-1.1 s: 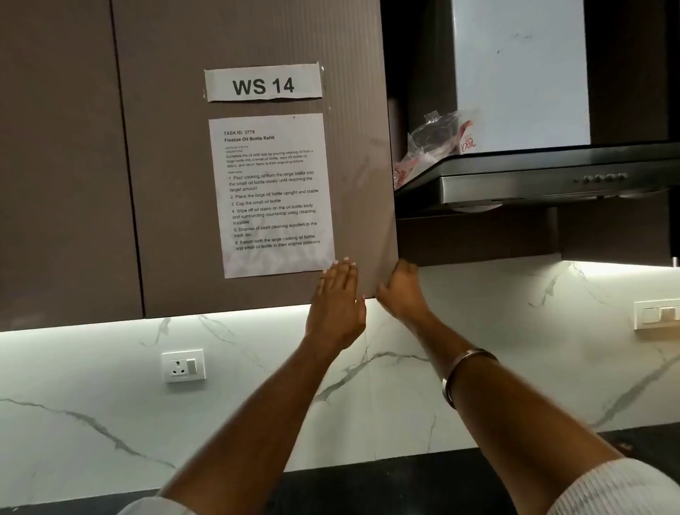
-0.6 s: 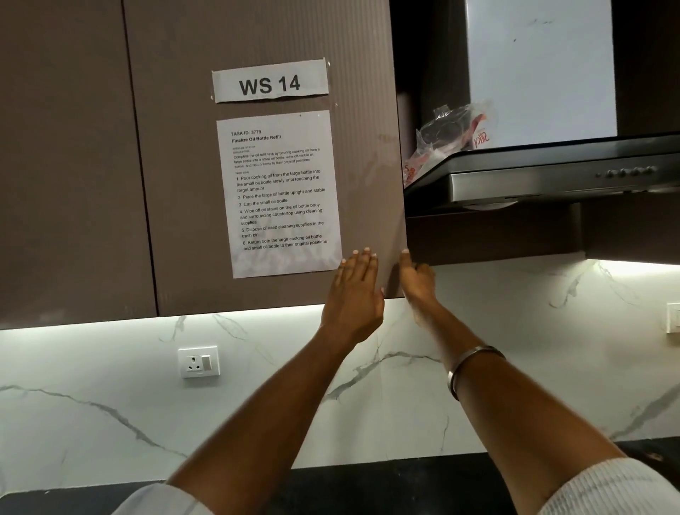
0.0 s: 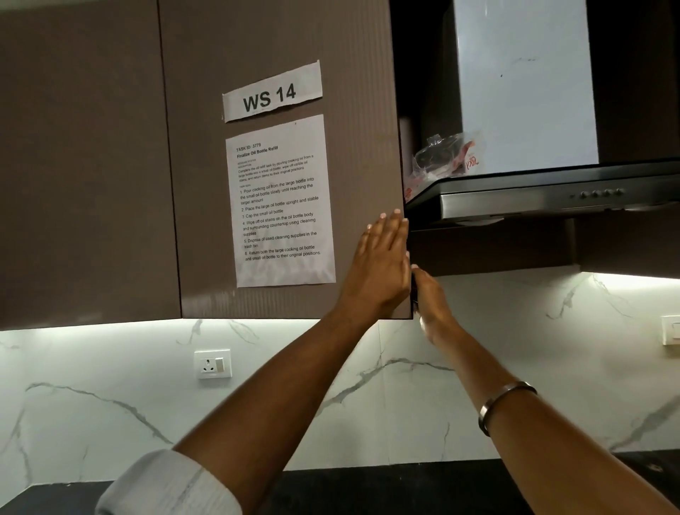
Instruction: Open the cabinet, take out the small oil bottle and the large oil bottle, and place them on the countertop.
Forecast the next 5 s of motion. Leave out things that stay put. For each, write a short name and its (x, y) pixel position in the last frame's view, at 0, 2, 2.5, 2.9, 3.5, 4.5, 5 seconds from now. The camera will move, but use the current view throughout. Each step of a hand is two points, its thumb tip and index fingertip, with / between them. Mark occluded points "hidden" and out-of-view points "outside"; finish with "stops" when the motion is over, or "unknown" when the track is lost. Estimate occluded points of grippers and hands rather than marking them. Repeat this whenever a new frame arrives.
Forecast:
brown cabinet door with grey inner face: (285, 154) (50, 184) stops
black dispenser lid: hidden (343, 241) (343, 241) (343, 241) (345, 241) (341, 230) (345, 227)
left hand: (407, 250)/(401, 213) (281, 218)/(273, 188) (309, 251)/(304, 232) (325, 254)/(322, 247) (332, 253)/(330, 263) (328, 249)/(337, 260) (329, 256)/(342, 264)
right hand: (412, 266)/(391, 274) (216, 296)/(228, 292) (325, 274)/(325, 267) (342, 266)/(345, 251) (332, 259)/(360, 246) (329, 252)/(344, 251) (330, 252)/(347, 253)

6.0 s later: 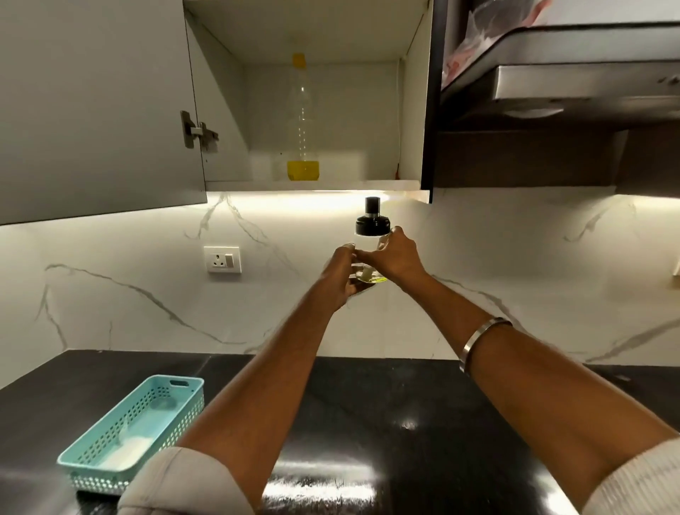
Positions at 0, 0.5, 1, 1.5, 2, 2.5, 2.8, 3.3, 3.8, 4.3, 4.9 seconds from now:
small glass oil bottle: (371, 258) (367, 330) (365, 381) (365, 423) (366, 440) stops
black dispenser lid: (373, 221) (368, 298) (367, 352) (366, 397) (367, 414) stops
left hand: (355, 249)/(367, 257) (354, 320)/(361, 329) (354, 377)/(360, 381) (351, 424)/(360, 416) (353, 442)/(361, 430) (345, 428)/(346, 417) (348, 396)/(349, 385) (326, 273)/(328, 264) (291, 163)/(297, 160) (284, 150)/(286, 156) (289, 144)/(293, 159)
right hand: (351, 248)/(381, 235) (350, 322)/(377, 312) (351, 375)/(373, 361) (350, 418)/(369, 404) (352, 434)/(368, 419) (350, 440)/(392, 406) (364, 390)/(395, 370) (342, 267)/(358, 249) (297, 157)/(316, 143) (298, 143)/(319, 136) (287, 138)/(318, 134)

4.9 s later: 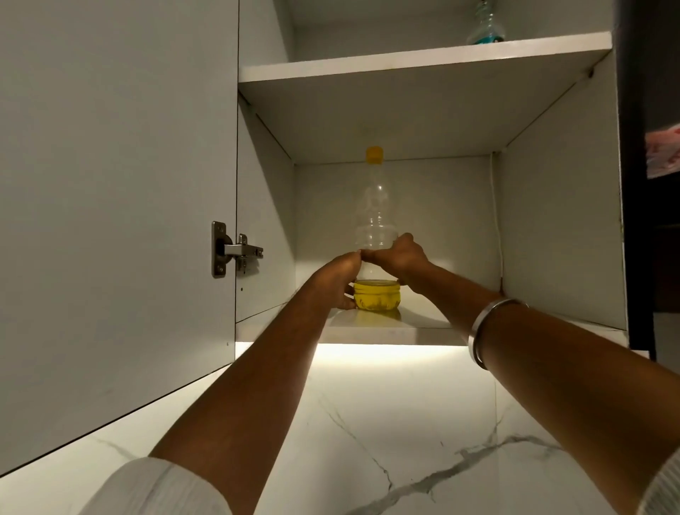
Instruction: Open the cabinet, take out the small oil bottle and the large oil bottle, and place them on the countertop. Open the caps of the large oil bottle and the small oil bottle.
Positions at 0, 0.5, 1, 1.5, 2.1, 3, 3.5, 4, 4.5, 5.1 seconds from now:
large clear plastic oil bottle: (376, 238) (394, 231) (450, 215) (464, 349) outside outside outside outside outside outside
yellow bottle cap: (374, 154) (392, 123) (480, 26) (525, 139) (444, 413) outside outside outside outside outside
left hand: (361, 257)/(365, 277) (373, 255)/(374, 277) (421, 255)/(420, 295) (429, 421)/(437, 436) outside outside outside outside outside outside
right hand: (358, 249)/(395, 241) (368, 243)/(408, 230) (426, 239)/(472, 220) (454, 421)/(496, 366) outside outside outside outside outside outside

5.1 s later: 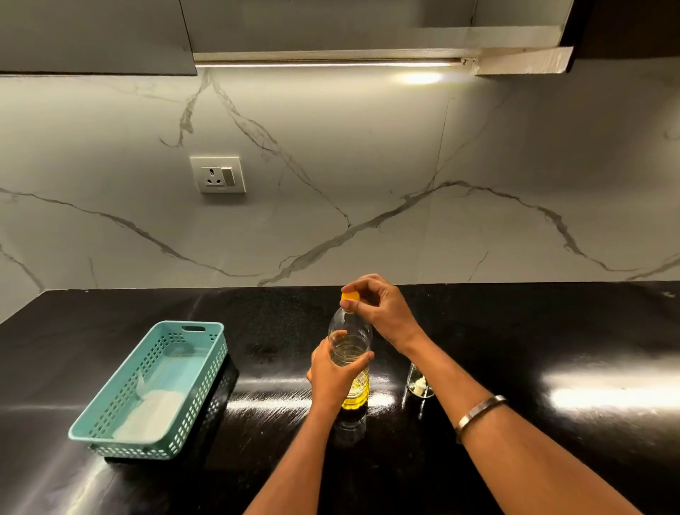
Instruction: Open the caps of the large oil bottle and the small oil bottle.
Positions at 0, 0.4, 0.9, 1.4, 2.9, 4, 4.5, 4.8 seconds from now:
yellow bottle cap: (351, 296) (350, 297) (352, 297) (368, 305) (370, 352) stops
left hand: (376, 353)/(350, 335) (375, 353)/(349, 335) (378, 355)/(349, 334) (376, 357)/(349, 334) (428, 456)/(402, 437) (446, 383)/(428, 362) stops
right hand: (342, 302)/(343, 289) (346, 305)/(343, 291) (348, 304)/(343, 288) (366, 296)/(365, 301) (390, 327)/(384, 325) (435, 377)/(414, 359) (432, 379)/(412, 359) (421, 373)/(414, 345)

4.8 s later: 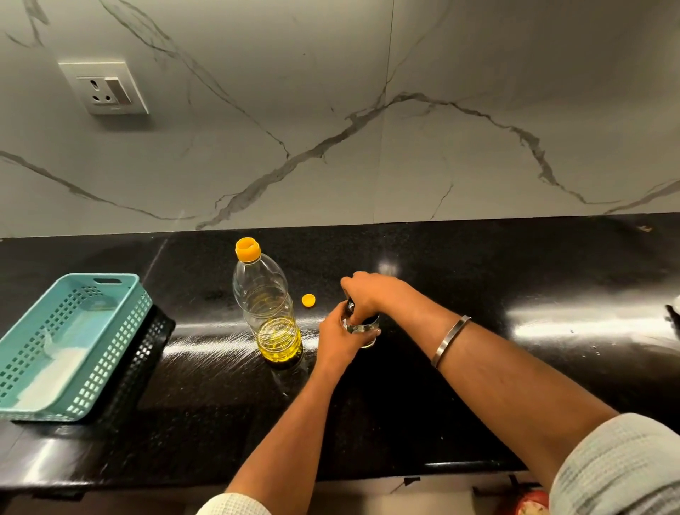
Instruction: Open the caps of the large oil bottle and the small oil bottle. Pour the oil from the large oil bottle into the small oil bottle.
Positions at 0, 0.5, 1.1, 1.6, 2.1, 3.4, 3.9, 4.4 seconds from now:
large clear plastic oil bottle: (267, 307) (267, 307) (267, 307) (267, 307) (267, 307) (277, 307) (278, 324) (273, 323)
black dispenser lid: (355, 304) (362, 273) (359, 290) (364, 289) (369, 292) stops
left hand: (378, 334)/(364, 311) (381, 334)/(361, 306) (379, 334)/(363, 306) (381, 353)/(341, 306) (278, 334)/(241, 320) (302, 315)/(283, 290) (306, 333)/(296, 293) (301, 334)/(296, 297)
right hand: (351, 324)/(349, 293) (364, 294)/(349, 271) (362, 300)/(352, 281) (362, 304)/(356, 273) (387, 278)/(379, 268) (347, 340)/(358, 312) stops

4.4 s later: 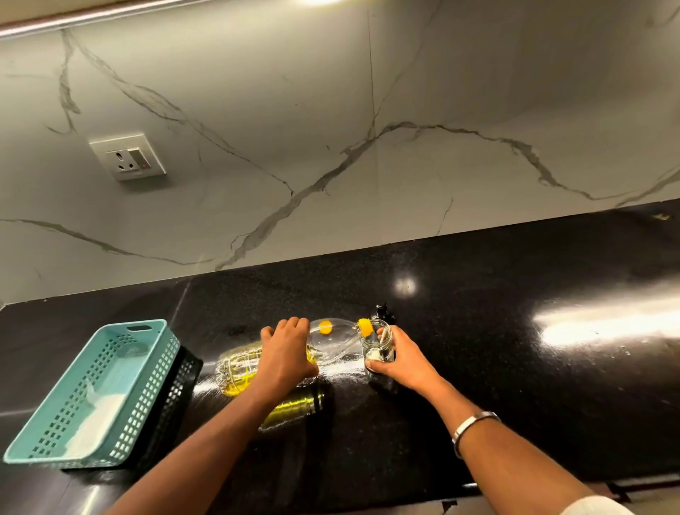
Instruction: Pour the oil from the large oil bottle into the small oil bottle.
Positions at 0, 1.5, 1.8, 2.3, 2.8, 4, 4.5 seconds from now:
large clear plastic oil bottle: (292, 354) (288, 337) (287, 336) (287, 332) stops
left hand: (319, 361)/(311, 326) (314, 349)/(314, 313) (311, 346)/(314, 310) (310, 344)/(315, 307) (308, 343)/(314, 305) (305, 338)/(312, 307) (308, 336)/(313, 305)

